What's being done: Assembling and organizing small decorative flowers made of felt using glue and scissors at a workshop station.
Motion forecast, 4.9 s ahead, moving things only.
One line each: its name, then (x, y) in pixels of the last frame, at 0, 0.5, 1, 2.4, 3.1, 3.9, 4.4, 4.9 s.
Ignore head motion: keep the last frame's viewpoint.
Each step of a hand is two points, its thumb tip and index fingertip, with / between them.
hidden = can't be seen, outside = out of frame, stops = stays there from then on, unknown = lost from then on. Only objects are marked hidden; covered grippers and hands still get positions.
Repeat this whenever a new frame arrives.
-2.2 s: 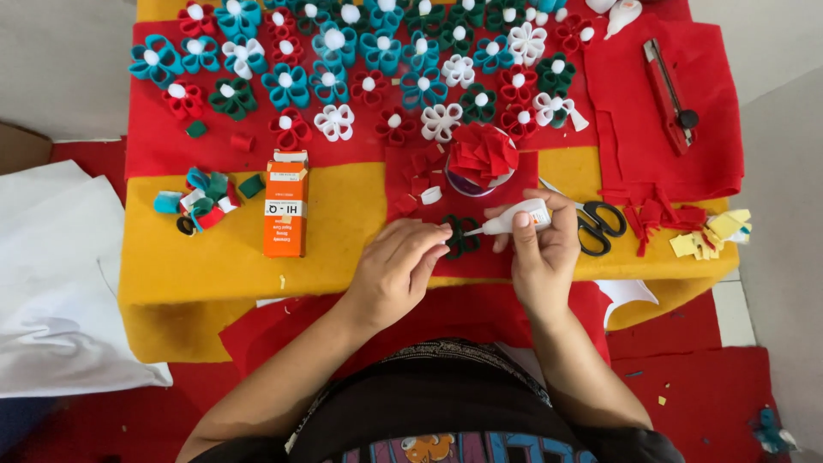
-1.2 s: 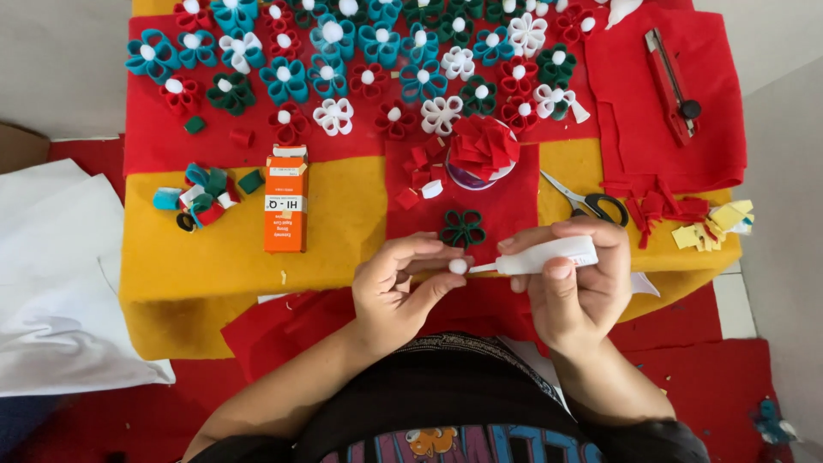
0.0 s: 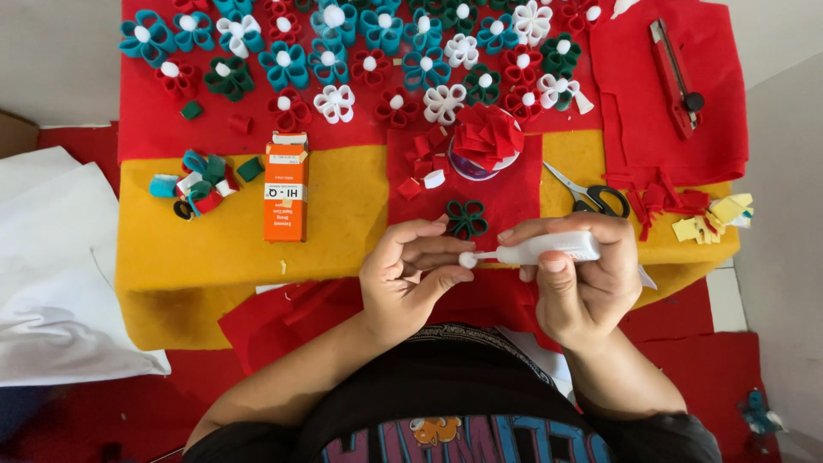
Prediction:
white glue bottle: (549, 248) (554, 250) (552, 254) (646, 159) (575, 128) stops
small white pom-pom: (467, 260) (467, 258) (467, 258) (386, 207) (389, 206) (443, 228) (475, 235) (493, 246)
left hand: (470, 273)/(445, 231) (471, 270)/(447, 228) (467, 268)/(445, 226) (389, 218)/(352, 191) (394, 217)/(356, 190) (437, 233)/(424, 195) (471, 243)/(460, 193) (483, 255)/(463, 192)
right hand: (560, 253)/(556, 230) (568, 256)/(563, 232) (563, 260)/(561, 236) (652, 168)/(671, 162) (569, 138)/(587, 124) (506, 256)/(516, 254) (495, 226)/(490, 244) (502, 243)/(503, 254)

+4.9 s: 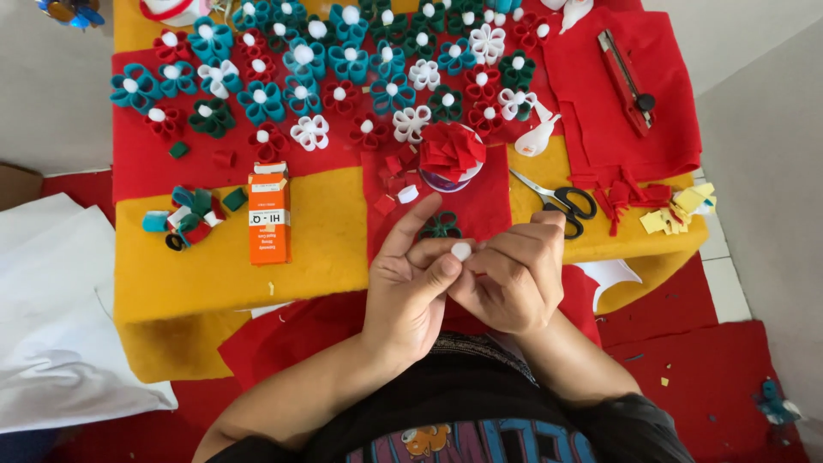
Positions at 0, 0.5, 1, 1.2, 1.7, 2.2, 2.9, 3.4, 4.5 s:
small white pom-pom: (460, 251) (482, 233) (444, 230) (446, 228) stops
left hand: (454, 260)/(433, 202) (259, 307)/(249, 294) (429, 264)/(419, 252) (426, 266)/(417, 254) (427, 267)/(418, 249) (418, 256)/(443, 245) (432, 270)/(407, 202) (441, 252)/(436, 208) (441, 252)/(420, 211)
right hand: (464, 246)/(467, 257) (494, 233)/(495, 238) (456, 227)/(460, 227) (458, 227)/(463, 226) (455, 226)/(452, 224) (468, 233)/(451, 226) (475, 234)/(464, 207) (464, 248)/(461, 231) (463, 240)/(454, 210)

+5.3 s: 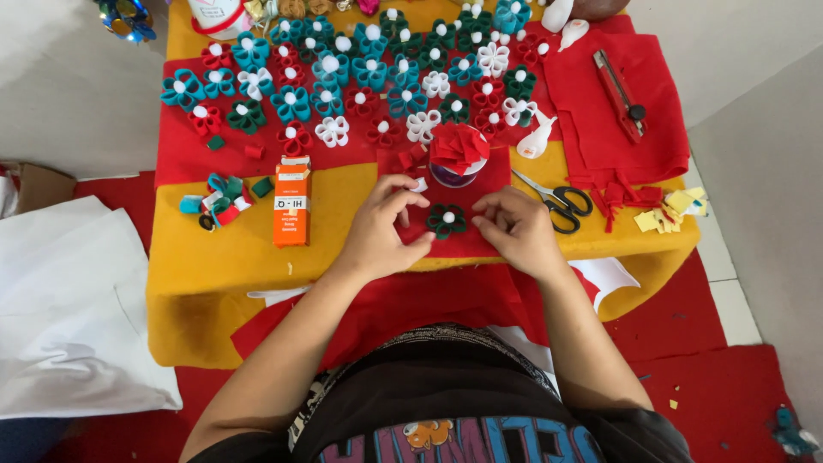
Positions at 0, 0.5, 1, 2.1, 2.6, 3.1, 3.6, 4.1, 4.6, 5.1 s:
left hand: (433, 241)/(425, 207) (427, 231)/(420, 225) (435, 242)/(422, 230) (438, 244)/(422, 227) (437, 244)/(418, 228) (441, 246)/(423, 208) (440, 238)/(427, 223) (433, 241)/(424, 229) (439, 244)/(436, 205) (434, 247)/(425, 227)
right hand: (478, 220)/(476, 208) (468, 230)/(468, 225) (467, 234)/(467, 228) (469, 231)/(451, 215) (465, 238)/(468, 226) (468, 236)/(475, 224) (460, 237)/(476, 216) (467, 237)/(468, 206) (463, 240)/(454, 191) (462, 238)/(458, 218)

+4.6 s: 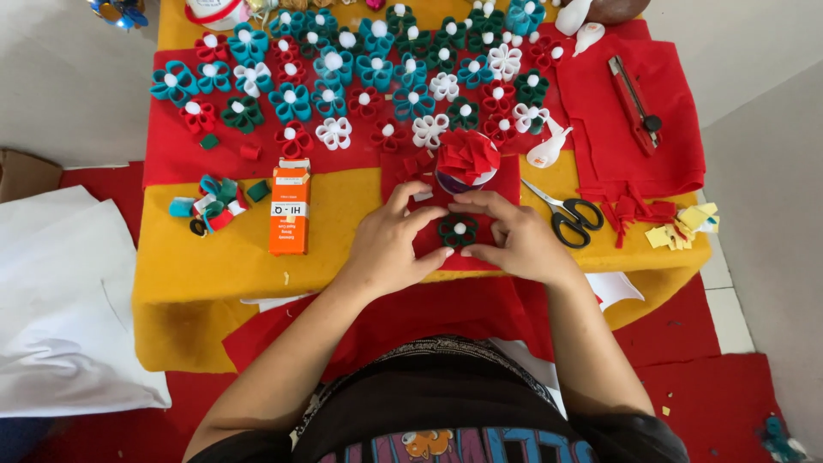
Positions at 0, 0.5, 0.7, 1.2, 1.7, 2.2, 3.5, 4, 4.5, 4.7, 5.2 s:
small white pom-pom: (459, 228) (460, 229) (461, 230) (461, 230) (462, 229) (462, 230) (504, 221) (551, 226) (620, 234) (571, 229) (474, 221)
dark green felt flower: (457, 230) (457, 232) (458, 232) (458, 232) (459, 231) (458, 232) (497, 222) (542, 224) (607, 226) (551, 209) (471, 213)
left hand: (444, 255)/(441, 214) (439, 258)/(429, 238) (439, 257)/(434, 246) (440, 251)/(431, 240) (443, 255)/(419, 240) (450, 254)/(419, 243) (441, 243)/(419, 246) (451, 238)/(424, 249) (622, 248)/(606, 182) (562, 233)/(555, 219) (468, 222)/(460, 227)
right hand: (469, 251)/(461, 200) (467, 250)/(465, 228) (468, 248)/(465, 230) (472, 246)/(470, 227) (472, 233)/(470, 221) (467, 236)/(466, 222) (500, 228)/(501, 216) (707, 240)/(742, 215) (646, 267)/(620, 234) (578, 258)/(557, 228) (512, 253)/(492, 230)

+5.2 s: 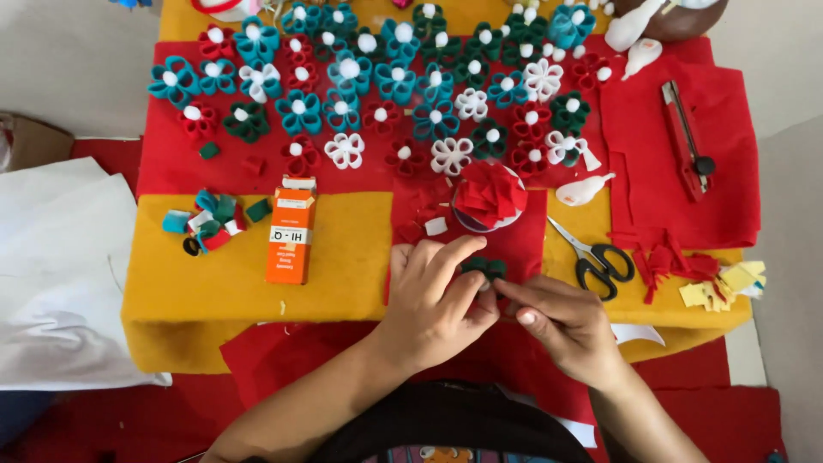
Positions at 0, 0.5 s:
left hand: (478, 279)/(468, 287) (455, 276)/(440, 269)
right hand: (524, 316)/(504, 283) (697, 321)/(706, 320)

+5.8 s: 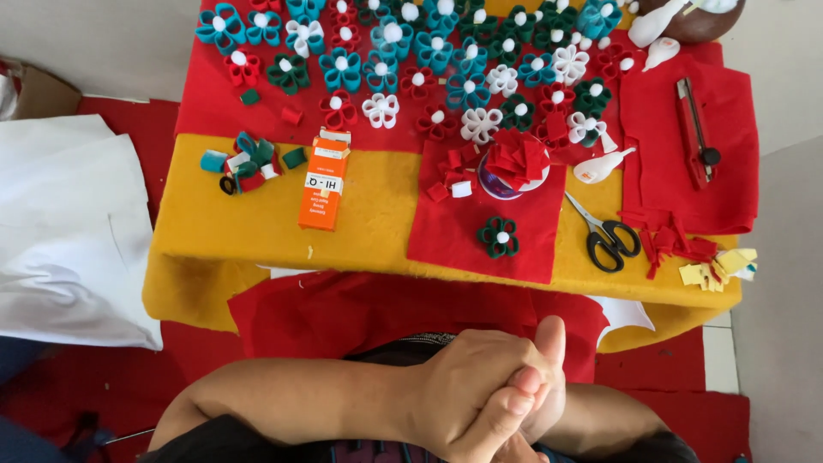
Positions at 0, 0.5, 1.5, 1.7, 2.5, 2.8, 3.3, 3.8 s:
left hand: (530, 388)/(529, 398) (530, 388)/(519, 405) (498, 255)/(506, 249) (502, 267)/(496, 249) (499, 280)/(492, 271) (497, 277)/(491, 270) (463, 252)/(463, 240) (490, 287)/(507, 256)
right hand: (518, 392)/(505, 443) (536, 345)/(516, 437) (560, 261)/(492, 242) (560, 266)/(489, 253) (563, 268)/(487, 280) (564, 267)/(490, 282) (585, 285)/(583, 268) (561, 271)/(560, 270)

